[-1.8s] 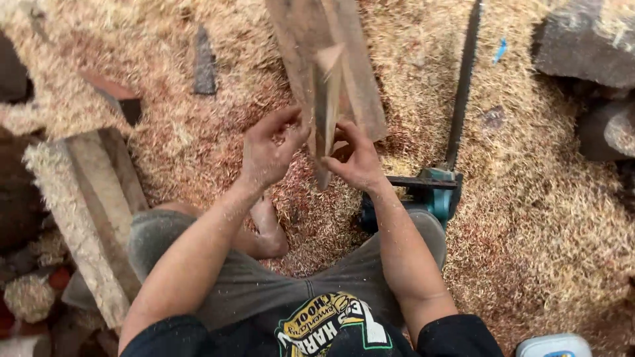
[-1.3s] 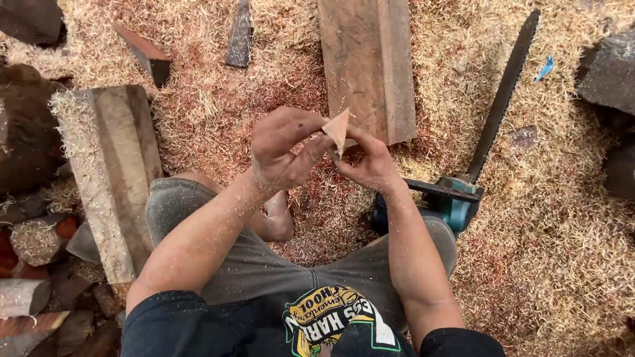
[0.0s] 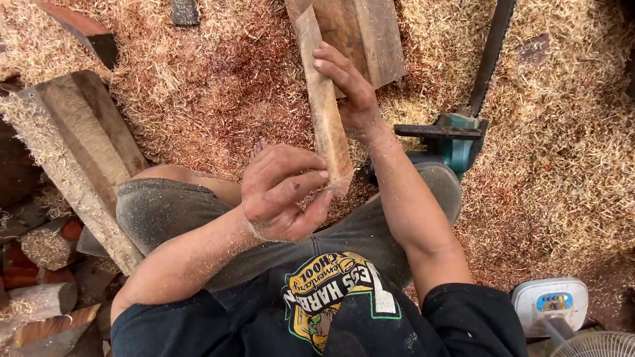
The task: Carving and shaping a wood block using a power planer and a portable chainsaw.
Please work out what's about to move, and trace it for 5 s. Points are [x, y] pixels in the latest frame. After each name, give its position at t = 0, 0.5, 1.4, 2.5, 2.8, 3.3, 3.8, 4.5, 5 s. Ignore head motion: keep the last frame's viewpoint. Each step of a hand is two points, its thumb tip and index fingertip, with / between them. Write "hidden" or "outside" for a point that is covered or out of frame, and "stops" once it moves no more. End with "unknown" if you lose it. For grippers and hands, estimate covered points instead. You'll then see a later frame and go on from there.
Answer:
narrow triangular wood offcut: [324, 101] [360, 104] [306, 110] [342, 99] [330, 90] [325, 82] [338, 87] [324, 79] [309, 87]
left hand: [330, 188]/[324, 175] [352, 214]/[342, 190] [305, 155]/[301, 149] [332, 137]/[319, 114] [321, 124]/[334, 96] [312, 104]/[332, 84] [352, 150]/[333, 102] [355, 135]/[311, 85] [326, 125]/[323, 109]
right hand: [307, 100]/[316, 65] [341, 76]/[355, 58] [298, 114]/[299, 72] [354, 63]/[351, 52] [367, 66]/[350, 33] [337, 96]/[349, 46] [354, 76]/[341, 52] [340, 86]/[336, 63] [328, 92]/[329, 74]

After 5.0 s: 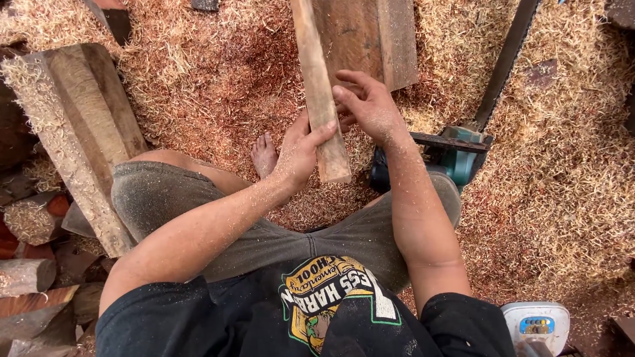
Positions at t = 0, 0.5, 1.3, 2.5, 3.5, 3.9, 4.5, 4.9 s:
narrow triangular wood offcut: [317, 84] [354, 83] [354, 87] hidden hidden hidden hidden hidden
large brown wood block: [362, 35] [362, 35] [362, 35] [388, 18] [395, 22] [398, 14] [373, 13] [373, 49]
left hand: [331, 126]/[329, 109] [343, 129]/[346, 139] [345, 127]/[348, 117] unknown
right hand: [336, 91]/[339, 73] [371, 76]/[369, 58] [382, 79]/[372, 55] [387, 70]/[431, 44] [445, 47]/[454, 37] [422, 52]/[446, 46] [393, 58]/[414, 70] [388, 56]/[421, 55]

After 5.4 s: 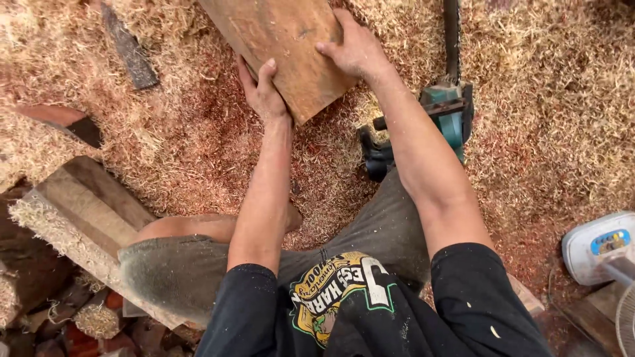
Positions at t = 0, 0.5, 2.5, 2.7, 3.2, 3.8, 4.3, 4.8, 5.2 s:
large brown wood block: [283, 42] [289, 32] hidden [312, 162] stops
teal electric chainsaw: [443, 115] [443, 115] [443, 115] [443, 115] [416, 186] [386, 181] [373, 166] stops
left hand: [273, 64]/[237, 55] [291, 63]/[248, 50] unknown
right hand: [318, 46]/[334, 10] [331, 52]/[348, 10] [347, 339]/[350, 334] [333, 344]/[346, 322] [341, 337]/[353, 325] [387, 272]/[402, 254] [377, 256]/[385, 247] stops

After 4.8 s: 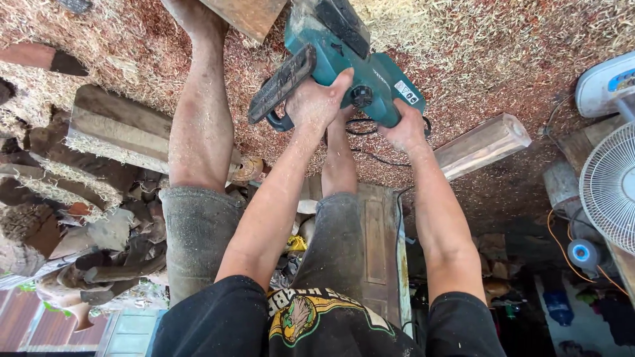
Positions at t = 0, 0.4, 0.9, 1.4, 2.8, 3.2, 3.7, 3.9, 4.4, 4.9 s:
left hand: [351, 74]/[313, 60] [349, 70]/[310, 55] [347, 69]/[306, 54] [344, 71]/[310, 63] [336, 72]/[311, 68] [335, 71]/[305, 68] [335, 66]/[301, 55] [337, 65]/[306, 51] [338, 65]/[318, 63] [340, 75]/[313, 71]
right hand: [378, 124]/[388, 113] [379, 124]/[388, 111] [378, 125]/[388, 111] [378, 126]/[385, 111] [372, 129]/[382, 116] [371, 129]/[381, 116] [372, 126]/[381, 109] [373, 124]/[381, 109] [372, 121]/[380, 106] [366, 129]/[381, 113]

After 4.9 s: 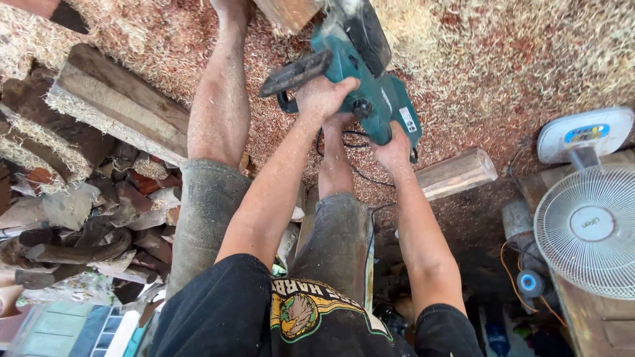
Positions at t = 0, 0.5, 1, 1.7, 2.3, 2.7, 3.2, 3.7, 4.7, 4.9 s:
teal electric chainsaw: [359, 79] [351, 90] [340, 83] [313, 71] [313, 79] [318, 87] [331, 98] [338, 119] [369, 155] [373, 161]
left hand: [356, 85]/[329, 78] [345, 100]/[309, 84] [332, 88]/[306, 79] [299, 65]/[270, 64] [301, 66]/[275, 72] [310, 78]/[297, 76] [320, 89]/[299, 84] [330, 109]/[305, 106] [358, 149]/[339, 150] [366, 157]/[345, 154]
right hand: [368, 140]/[384, 127] [360, 161]/[376, 156] [354, 160]/[371, 152] [331, 166]/[351, 154] [326, 166]/[353, 154] [334, 172]/[354, 159] [339, 181]/[359, 168] [347, 193]/[366, 182] [370, 218]/[386, 212] [378, 223]/[391, 215]

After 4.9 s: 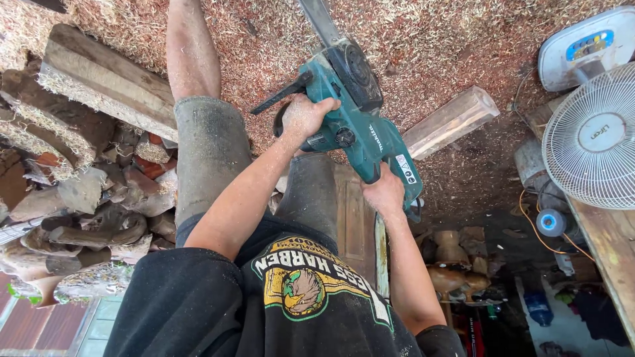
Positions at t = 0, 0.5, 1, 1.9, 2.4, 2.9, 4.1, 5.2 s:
teal electric chainsaw: [349, 111] [359, 119] [362, 127] [363, 129] [300, 27] [328, 62] [271, 14] [323, 15]
left hand: [338, 105]/[320, 109] [350, 113]/[317, 108] [356, 123]/[324, 120] [360, 128]/[330, 123] [286, 17]/[266, 28] [319, 54]/[287, 59] outside [311, 1]/[288, 8]
right hand: [363, 178]/[377, 168] [374, 183]/[385, 173] [377, 191]/[387, 180] [376, 188]/[386, 182] [333, 110]/[346, 93] [349, 132]/[361, 121] [301, 102]/[321, 80] [351, 88]/[361, 74]

